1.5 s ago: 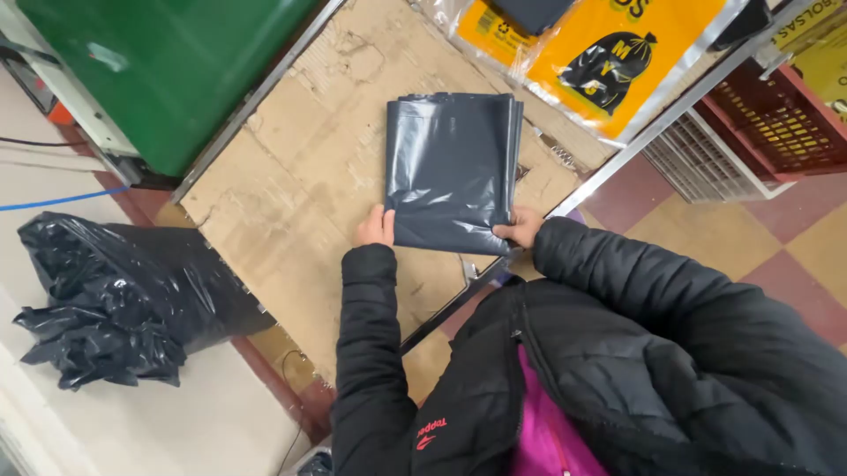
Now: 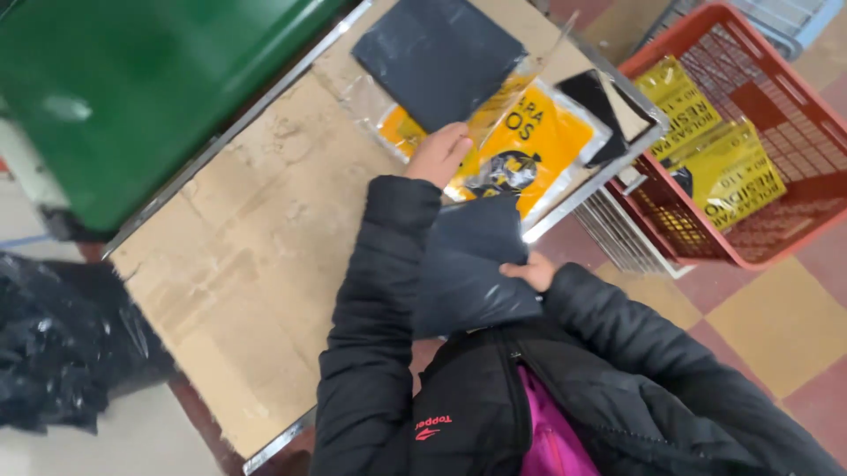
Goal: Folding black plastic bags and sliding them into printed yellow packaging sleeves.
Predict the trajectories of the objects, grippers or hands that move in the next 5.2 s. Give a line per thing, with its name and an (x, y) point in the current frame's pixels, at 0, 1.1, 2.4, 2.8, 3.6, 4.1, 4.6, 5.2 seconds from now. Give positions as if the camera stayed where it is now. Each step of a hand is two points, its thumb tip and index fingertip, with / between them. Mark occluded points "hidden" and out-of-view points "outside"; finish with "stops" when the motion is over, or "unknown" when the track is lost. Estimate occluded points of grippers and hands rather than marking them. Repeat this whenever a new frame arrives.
folded black plastic bags: (474, 264) (179, 258) (365, 266) (347, 241) (336, 307) hidden hidden hidden
yellow printed packaging sleeve: (510, 112) (215, 233) (222, 245) (216, 242) (248, 242) (317, 275) (628, 283) (704, 173)
left hand: (470, 142)/(467, 137) (233, 329)/(230, 322) (275, 264)/(269, 267) (260, 297)/(250, 289) (282, 344)/(268, 321) (306, 368)/(309, 363) (407, 304)/(407, 305) (363, 300)/(365, 294)
right hand: (502, 268)/(495, 256) (313, 143)/(303, 133) (398, 250)/(392, 242) (379, 233)/(378, 228) (316, 230)/(327, 228) (362, 317)/(354, 267) (739, 320)/(746, 305) (477, 145)/(482, 136)

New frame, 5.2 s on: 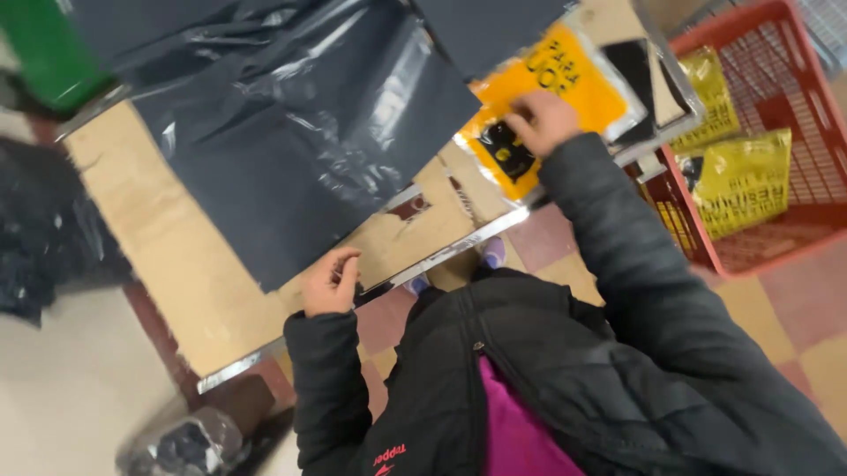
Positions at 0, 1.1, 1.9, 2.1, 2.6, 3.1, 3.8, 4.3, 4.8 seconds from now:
folded black plastic bags: (291, 119) (319, 179) (278, 160) (285, 135) (302, 142) (285, 144) (299, 155) (323, 169) (255, 140)
left hand: (351, 259)/(355, 253) (348, 287)/(358, 274) (136, 194)/(153, 177) (200, 211)/(187, 212) (246, 287)/(240, 297) (290, 133)/(263, 99) (126, 143)/(183, 131) (191, 135)/(173, 119) (161, 224)/(160, 206)
right hand: (508, 118)/(515, 108) (475, 94)/(455, 79) (490, 11)/(463, 12) (478, 85)/(482, 107) (495, 195)/(509, 193) (341, 116)/(327, 77) (411, 30)/outside (397, 36)/(383, 15) (450, 80)/(430, 75)

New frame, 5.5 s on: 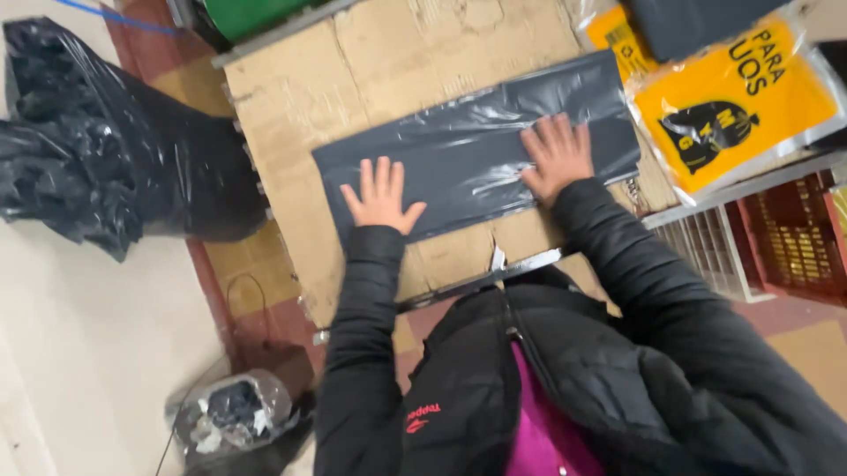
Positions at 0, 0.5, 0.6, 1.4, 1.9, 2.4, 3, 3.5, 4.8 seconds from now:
folded black plastic bags: (474, 152) (493, 170) (513, 165) (552, 160) (563, 204) (609, 231) (425, 155) (446, 123) (650, 87)
yellow printed packaging sleeve: (735, 106) (735, 106) (735, 106) (735, 106) (753, 114) (801, 95) (580, 104) (455, 142) (345, 104)
left hand: (422, 207)/(395, 166) (461, 280)/(450, 271) (471, 223)/(466, 217) (512, 112)/(496, 108) (717, 184)/(726, 162) (732, 117)/(728, 115) (553, 240)/(554, 206) (440, 243)/(443, 238) (402, 158)/(401, 161)
right hand: (522, 174)/(527, 131) (480, 249)/(458, 226) (501, 259)/(482, 239) (608, 177)/(636, 140) (608, 233)/(607, 214) (637, 242)/(627, 230) (610, 148)/(596, 136) (530, 124)/(519, 111) (700, 136)/(697, 138)

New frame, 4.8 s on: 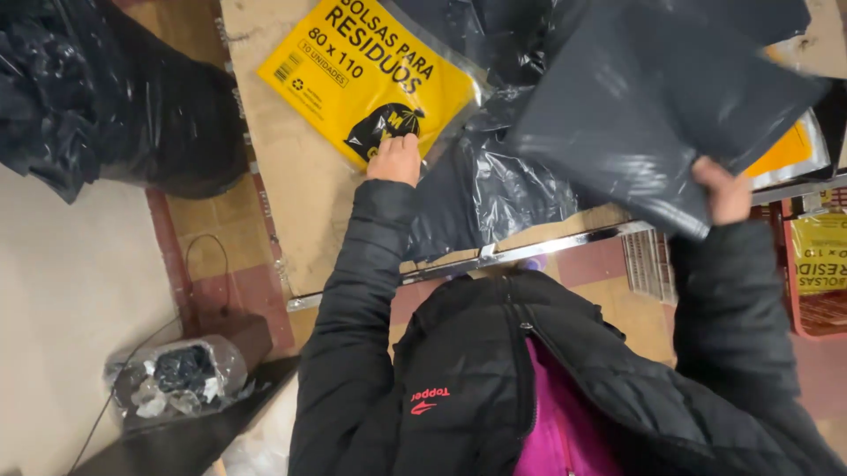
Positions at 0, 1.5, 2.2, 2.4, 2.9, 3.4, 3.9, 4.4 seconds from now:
folded black plastic bags: (655, 116) (469, 151) (445, 236) hidden hidden hidden hidden hidden
yellow printed packaging sleeve: (368, 79) (335, 90) (386, 129) (420, 184) (517, 265) outside (832, 228) (832, 228)
yellow printed packaging sleeve: hidden hidden (315, 79) (315, 79) (315, 79) (315, 79) (285, 107) (325, 76)
left hand: (412, 144)/(411, 147) (374, 186)/(369, 187) (376, 250)/(373, 249) (412, 302)/(402, 303) (566, 325)/(561, 310) (558, 174)/(553, 170) (382, 171)/(351, 149) (389, 136)/(385, 132)
right hand: (692, 169)/(688, 171) (503, 184)/(500, 167) (484, 169)/(491, 164) (526, 235)/(530, 233) (646, 292)/(652, 272) outside (615, 110)/(619, 95) (653, 20)/(658, 18)

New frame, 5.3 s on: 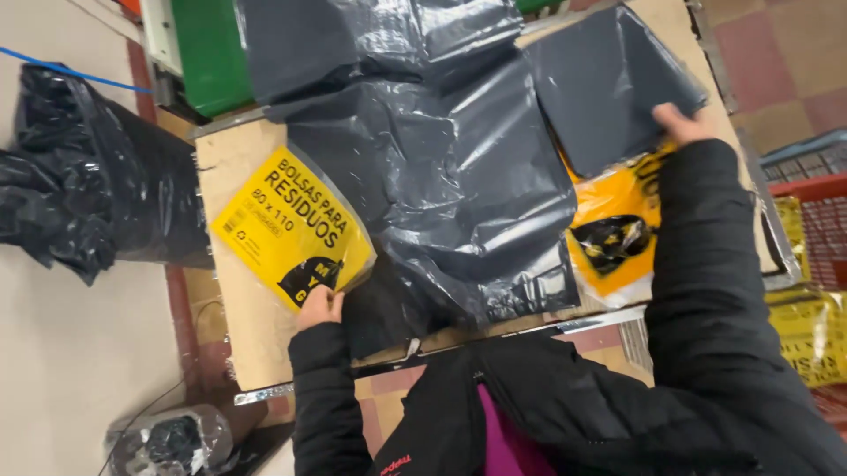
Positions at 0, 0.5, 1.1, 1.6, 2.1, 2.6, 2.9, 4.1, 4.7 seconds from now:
yellow printed packaging sleeve: (291, 227) (288, 239) (293, 223) (286, 225) (286, 219) (289, 227) (361, 302) outside (837, 325)
folded black plastic bags: (613, 86) (608, 77) (503, 231) (432, 312) (367, 302) (377, 320) hidden hidden hidden
large black plastic bags: (430, 178) (430, 178) (430, 178) (430, 178) (430, 178) (430, 178) (430, 178) (430, 178) (470, 203)
left hand: (340, 293)/(330, 297) (342, 301)/(336, 299) (362, 261)/(357, 264) (343, 271)/(340, 264) (313, 294)/(306, 293) (312, 317)/(305, 298) (363, 403)/(364, 381) (403, 313)/(403, 302) (470, 367)/(475, 360)
right hand: (662, 111)/(685, 116) (621, 103)/(654, 88) (583, 250)/(584, 248) (490, 296)/(484, 284) (427, 348)/(421, 342) (390, 236)/(395, 232) (458, 338)/(464, 339) outside (608, 208)/(605, 188)

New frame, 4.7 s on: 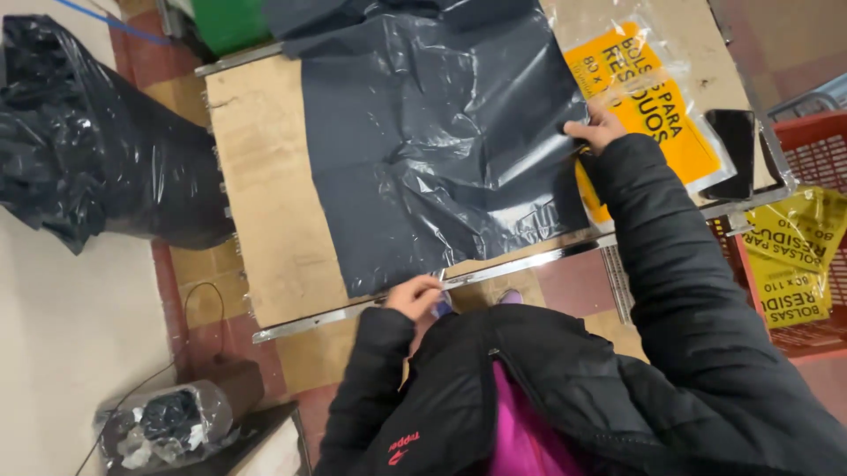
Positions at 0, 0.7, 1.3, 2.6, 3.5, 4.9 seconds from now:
large black plastic bags: (437, 139) (440, 117) (424, 168) (399, 99) (427, 141) hidden
large black plastic bags: hidden hidden hidden hidden outside (421, 166)
left hand: (436, 292)/(441, 287) (507, 232)/(506, 217) (285, 297)/(287, 281) (322, 187)/(309, 188) (374, 41)/(387, 26) (448, 284)/(473, 262)
right hand: (567, 126)/(564, 108) (622, 84)/(607, 85) (575, 201)/(579, 207) (535, 170)/(544, 156) (487, 64)/(471, 61) (591, 149)/(564, 173)

